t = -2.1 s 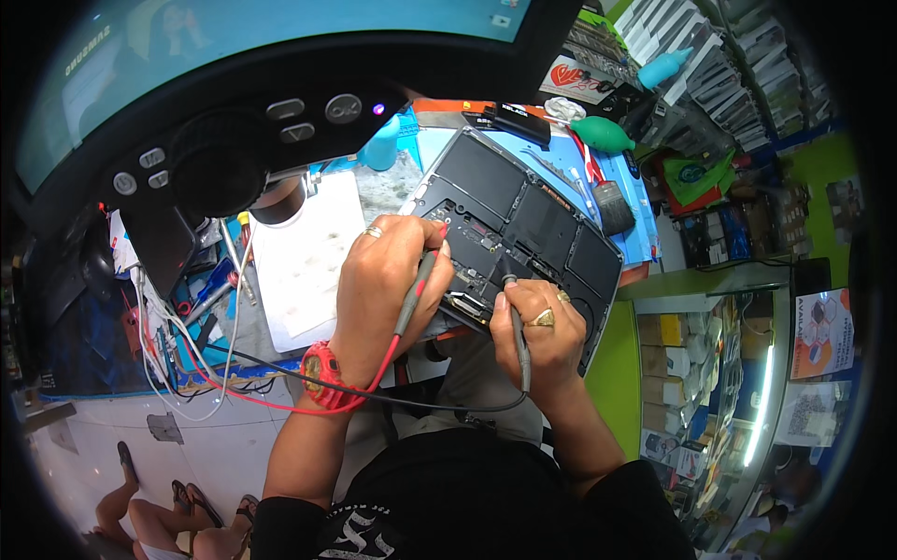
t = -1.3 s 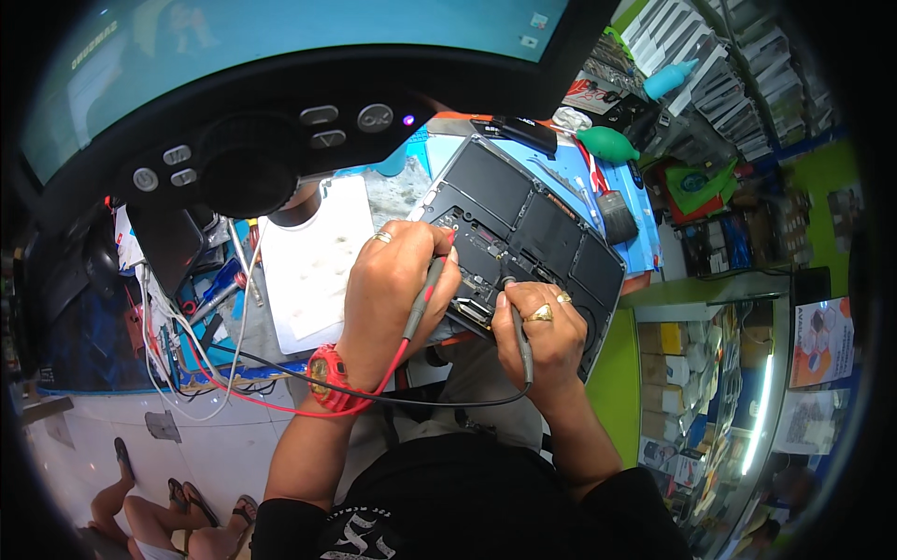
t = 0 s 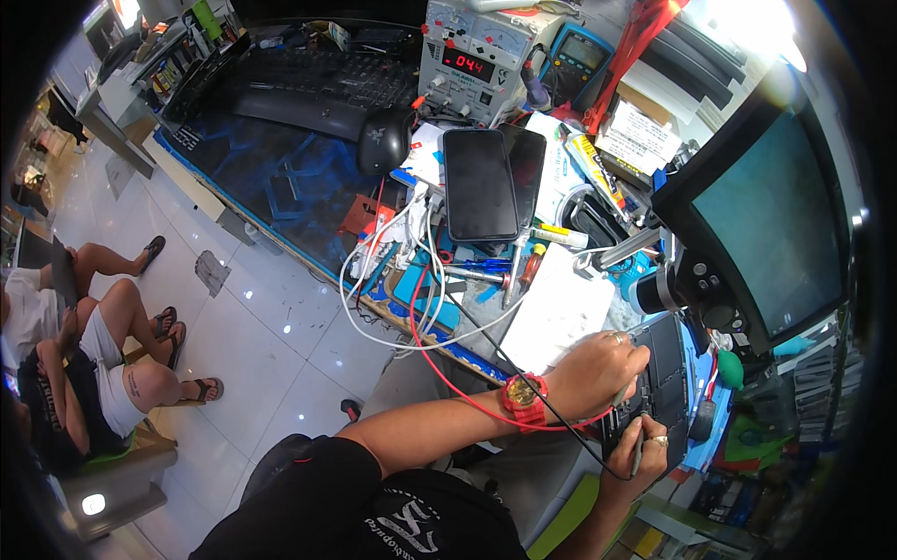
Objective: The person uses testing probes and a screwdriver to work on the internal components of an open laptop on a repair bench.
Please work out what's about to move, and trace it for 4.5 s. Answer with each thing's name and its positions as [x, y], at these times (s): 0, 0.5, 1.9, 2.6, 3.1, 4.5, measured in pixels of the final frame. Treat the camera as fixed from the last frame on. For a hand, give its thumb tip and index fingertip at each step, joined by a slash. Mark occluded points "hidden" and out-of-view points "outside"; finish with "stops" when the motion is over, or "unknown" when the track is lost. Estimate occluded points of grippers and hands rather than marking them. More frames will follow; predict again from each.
red-lead test probe: [621, 392] [599, 393] [594, 386] [607, 396] stops

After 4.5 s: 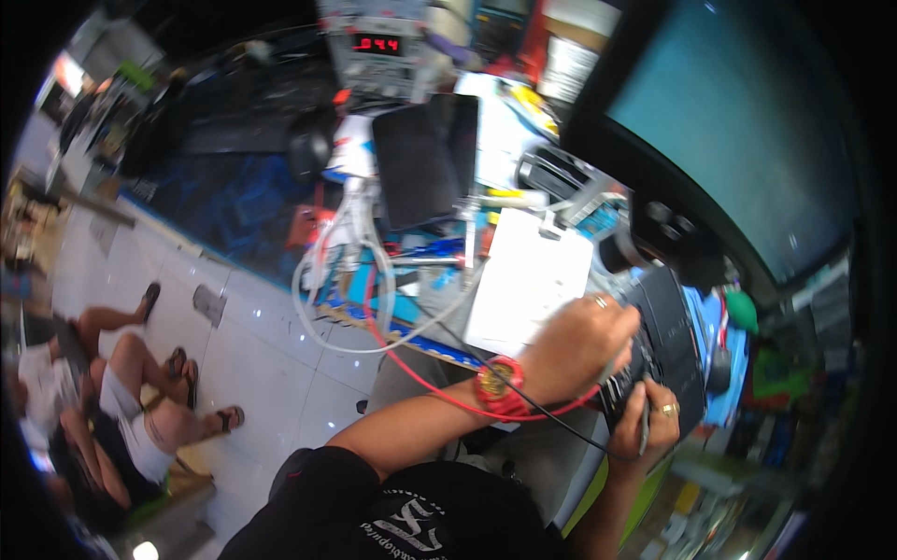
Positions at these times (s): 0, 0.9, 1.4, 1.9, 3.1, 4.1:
red-lead test probe: [610, 365] [604, 362] [601, 361] [594, 355] [595, 359] [620, 359]
black-lead test probe: [645, 420] [654, 411] [643, 418] [683, 307] [674, 293] [686, 293]
right hand: [642, 389]/[646, 380] [648, 383]/[652, 378] [639, 383]/[645, 376] [655, 318]/[672, 317] [649, 313]/[662, 313] [662, 313]/[667, 320]

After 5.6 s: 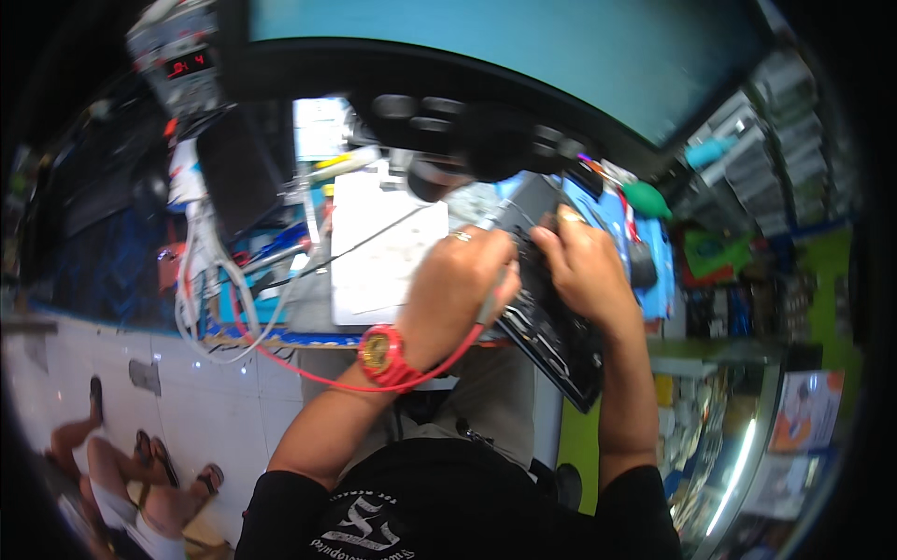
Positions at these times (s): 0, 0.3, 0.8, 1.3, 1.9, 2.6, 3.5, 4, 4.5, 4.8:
red-lead test probe: [492, 295] [488, 297] [492, 298] [496, 295] [513, 296] [515, 295] [515, 295] [499, 296] [468, 293] [465, 292]
black-lead test probe: [551, 213] [578, 252] [567, 341] [568, 335] [580, 333] [584, 331] [584, 327] [572, 333] [551, 339] [548, 340]
right hand: [535, 230]/[554, 227] [548, 255]/[561, 254] [550, 313]/[558, 307] [549, 310]/[555, 304] [561, 306]/[561, 296] [564, 305]/[564, 295] [566, 299]/[565, 294] [554, 304]/[555, 298] [537, 309]/[547, 309] [536, 310]/[546, 306]

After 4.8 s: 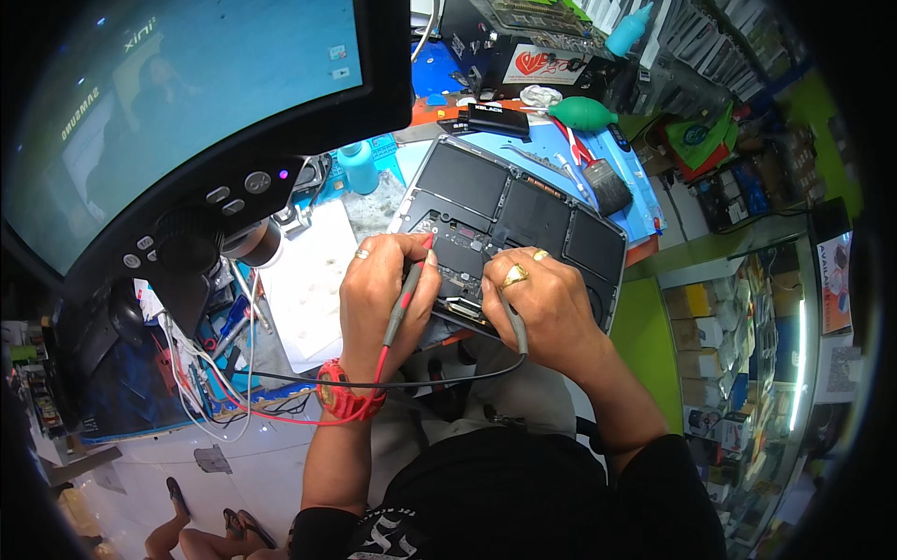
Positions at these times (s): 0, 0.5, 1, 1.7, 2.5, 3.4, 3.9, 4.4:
red-lead test probe: [405, 297] [409, 299] [426, 295] [433, 293] [442, 289] [457, 279] [457, 279] [437, 290]
black-lead test probe: [512, 314] [516, 310] [528, 299] [485, 175] [489, 179] [497, 166] [498, 165] [481, 174]
left hand: [428, 260]/[417, 256] [432, 260]/[421, 257] [435, 260]/[427, 254] [440, 262]/[429, 255] [444, 256]/[431, 253] [452, 254]/[436, 244] [452, 256]/[434, 244] [440, 258]/[432, 250]
right hand: [488, 286]/[495, 278] [490, 284]/[497, 279] [495, 272]/[502, 268] [460, 210]/[481, 206] [468, 210]/[491, 205] [477, 202]/[494, 202] [477, 203]/[494, 202] [464, 210]/[484, 201]

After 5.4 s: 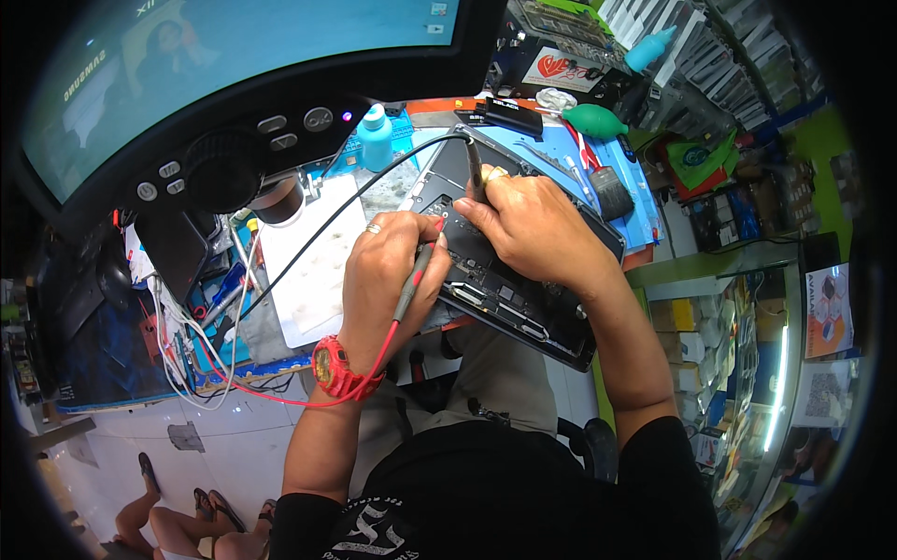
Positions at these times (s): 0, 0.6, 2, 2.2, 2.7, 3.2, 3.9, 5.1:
red-lead test probe: [413, 280] [423, 285] [433, 286] [438, 286] [456, 276] [446, 283] [435, 283] [462, 269]
black-lead test probe: [475, 174] [519, 303] [521, 296] [524, 296] [541, 287] [529, 289] [524, 293] [547, 277]
left hand: [437, 244]/[426, 238] [442, 245]/[430, 240] [442, 246]/[435, 237] [443, 247]/[437, 238] [454, 242]/[439, 237] [448, 244]/[438, 237] [445, 248]/[433, 242] [457, 242]/[441, 232]
right hand: [459, 203]/[481, 195] [491, 268]/[499, 253] [492, 265]/[495, 258] [494, 264]/[494, 256] [508, 262]/[508, 252] [497, 263]/[498, 254] [492, 264]/[494, 257] [513, 251]/[512, 245]

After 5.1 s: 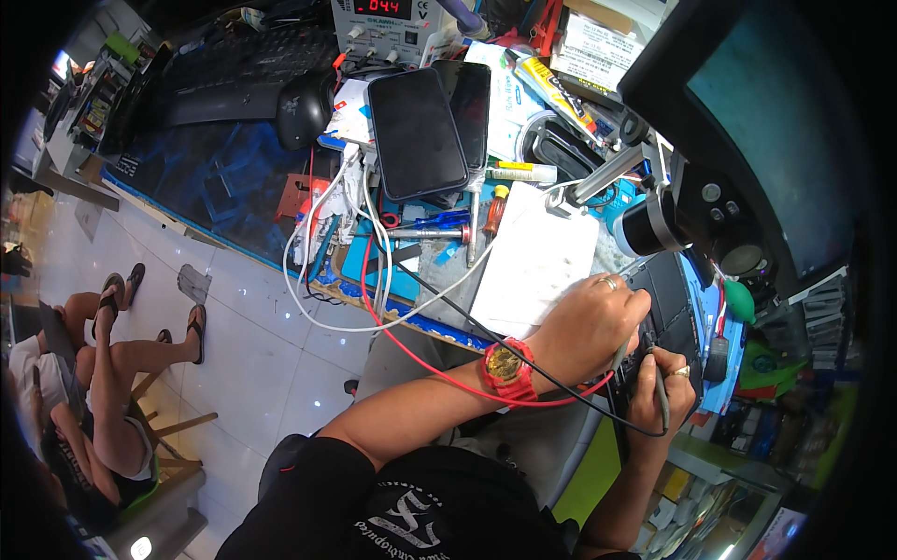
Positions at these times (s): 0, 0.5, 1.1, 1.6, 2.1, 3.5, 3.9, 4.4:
red-lead test probe: [621, 350] [620, 350] [620, 352] [619, 351] [603, 346] [598, 346] [598, 347] [605, 353]

